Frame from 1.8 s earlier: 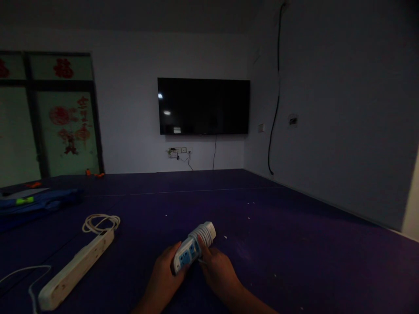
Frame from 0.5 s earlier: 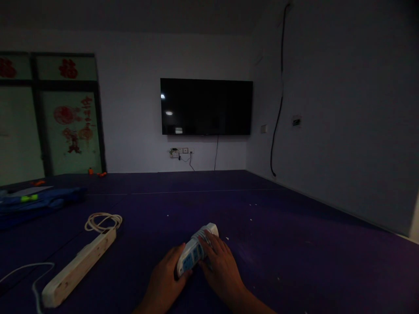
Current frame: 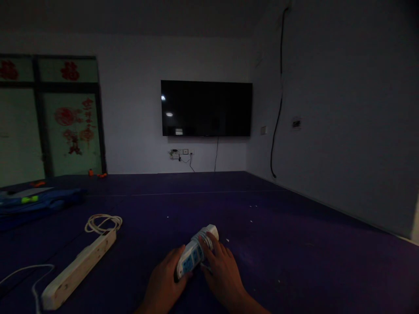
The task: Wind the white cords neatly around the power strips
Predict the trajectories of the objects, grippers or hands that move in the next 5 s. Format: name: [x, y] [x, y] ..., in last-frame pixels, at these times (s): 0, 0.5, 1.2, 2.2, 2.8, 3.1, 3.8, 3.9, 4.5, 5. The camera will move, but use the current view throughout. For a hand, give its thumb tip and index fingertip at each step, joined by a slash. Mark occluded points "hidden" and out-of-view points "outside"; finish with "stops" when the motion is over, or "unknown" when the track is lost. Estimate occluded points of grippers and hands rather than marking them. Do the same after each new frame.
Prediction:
left hand: [184, 273]/[186, 247] [184, 273]/[187, 248] [185, 271]/[186, 247] [189, 273]/[188, 250] [189, 274]/[188, 250] [189, 273]/[187, 249] [186, 275]/[190, 250] [184, 275]/[190, 249] [179, 279]/[197, 257] [186, 279]/[198, 257]
right hand: [212, 267]/[198, 240] [212, 268]/[198, 240] [211, 268]/[200, 240] [205, 267]/[192, 251] [196, 270]/[188, 254] [194, 272]/[186, 256] [200, 273]/[197, 243] [198, 276]/[198, 241] [201, 293]/[196, 247] [202, 283]/[196, 251]

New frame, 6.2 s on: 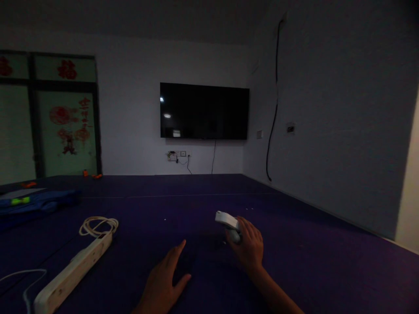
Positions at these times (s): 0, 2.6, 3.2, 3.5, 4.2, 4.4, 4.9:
white power strip with blue sockets: [234, 226] [254, 233] stops
plain white power strip with cord: [76, 271] [76, 271] [76, 271] [76, 271] [78, 269] [78, 269] [109, 253]
left hand: [183, 275]/[183, 243] [185, 270]/[183, 243] [182, 266]/[182, 242] [176, 259]/[177, 243] [102, 248]/[97, 238] [100, 251]/[101, 245] [123, 243]/[131, 230]
right hand: [229, 232]/[236, 220] [246, 215]/[249, 218] [208, 221]/[208, 217] [187, 259]/[192, 267] [189, 259]/[194, 273] [190, 257]/[194, 272] [193, 251]/[197, 268]

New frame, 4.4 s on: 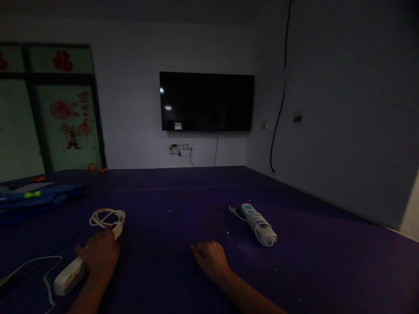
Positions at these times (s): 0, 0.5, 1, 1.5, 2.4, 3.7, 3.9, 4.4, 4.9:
plain white power strip with cord: [90, 256] [118, 242] [170, 248] [165, 245] [151, 232] [152, 236] stops
left hand: [110, 241]/[110, 235] [130, 233]/[138, 221] [177, 251]/[190, 242] [172, 246]/[181, 238] [146, 245]/[160, 234] [183, 259]/[190, 246] stops
right hand: [194, 246]/[199, 259] [197, 240]/[202, 255] [211, 227]/[210, 222] [209, 234]/[205, 235] [195, 247]/[194, 249] [206, 234]/[206, 221] [207, 232]/[206, 224] [209, 227]/[209, 227] [210, 226]/[210, 226]

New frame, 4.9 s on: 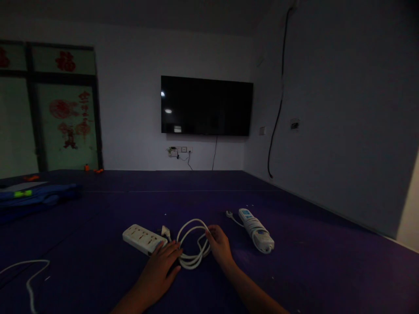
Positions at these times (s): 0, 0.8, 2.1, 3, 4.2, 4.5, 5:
left hand: [178, 268]/[186, 252] [168, 264]/[184, 250] [175, 252]/[178, 250] [163, 239]/[164, 240] [175, 255]/[180, 246] [172, 259]/[180, 251] [167, 257]/[175, 259]
right hand: [207, 231]/[206, 231] [209, 230]/[207, 230] [212, 231]/[208, 232] [201, 246]/[191, 229] [201, 247]/[195, 226] [202, 243]/[194, 228] [205, 242]/[197, 232]

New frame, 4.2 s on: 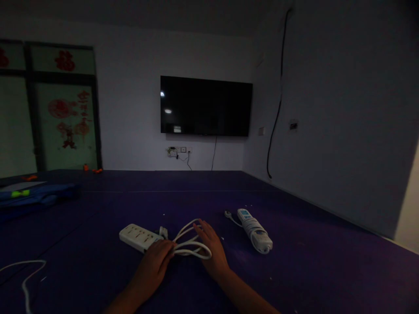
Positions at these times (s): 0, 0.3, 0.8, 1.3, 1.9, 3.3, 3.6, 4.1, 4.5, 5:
plain white power strip with cord: [143, 240] [143, 240] [143, 239] [142, 240] [141, 239] [129, 237] [127, 236] [126, 236] [132, 240] [133, 240]
left hand: [173, 256]/[178, 247] [169, 259]/[178, 251] [165, 257]/[172, 259] [162, 258]/[169, 248] [157, 251]/[163, 239] [155, 239]/[155, 240] [152, 235]/[151, 238] [150, 236]/[150, 239] [157, 241]/[158, 243] [158, 240]/[158, 241]
right hand: [199, 248]/[193, 227] [200, 243]/[193, 228] [203, 242]/[195, 232] [204, 241]/[196, 231] [206, 238]/[200, 223] [218, 233]/[220, 220] [220, 234]/[219, 222] [218, 240]/[208, 231] [209, 248]/[194, 237] [200, 242]/[195, 244]

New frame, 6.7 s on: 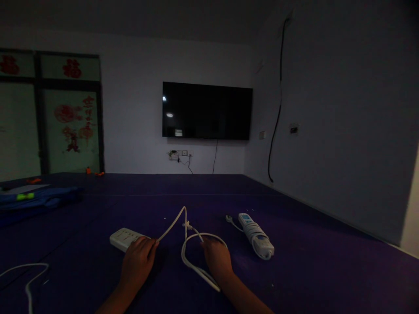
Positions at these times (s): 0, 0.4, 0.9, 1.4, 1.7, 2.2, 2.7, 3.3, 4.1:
plain white power strip with cord: [133, 243] [134, 243] [134, 244] [148, 261] [157, 256] [158, 256] [161, 261] [156, 257] [153, 254]
left hand: [158, 243]/[158, 244] [158, 245]/[158, 246] [159, 245]/[161, 245] [178, 268]/[183, 271] [186, 282]/[186, 251] [168, 271]/[178, 246] [179, 279]/[179, 247] [175, 264]/[171, 238] [172, 257]/[164, 234]
right hand: [205, 245]/[201, 243] [205, 237]/[201, 239] [157, 302]/[162, 297] [181, 260]/[176, 261] [195, 246]/[189, 257] [199, 243]/[192, 255] [205, 238]/[198, 249] [202, 239]/[200, 255] [198, 245]/[192, 234]

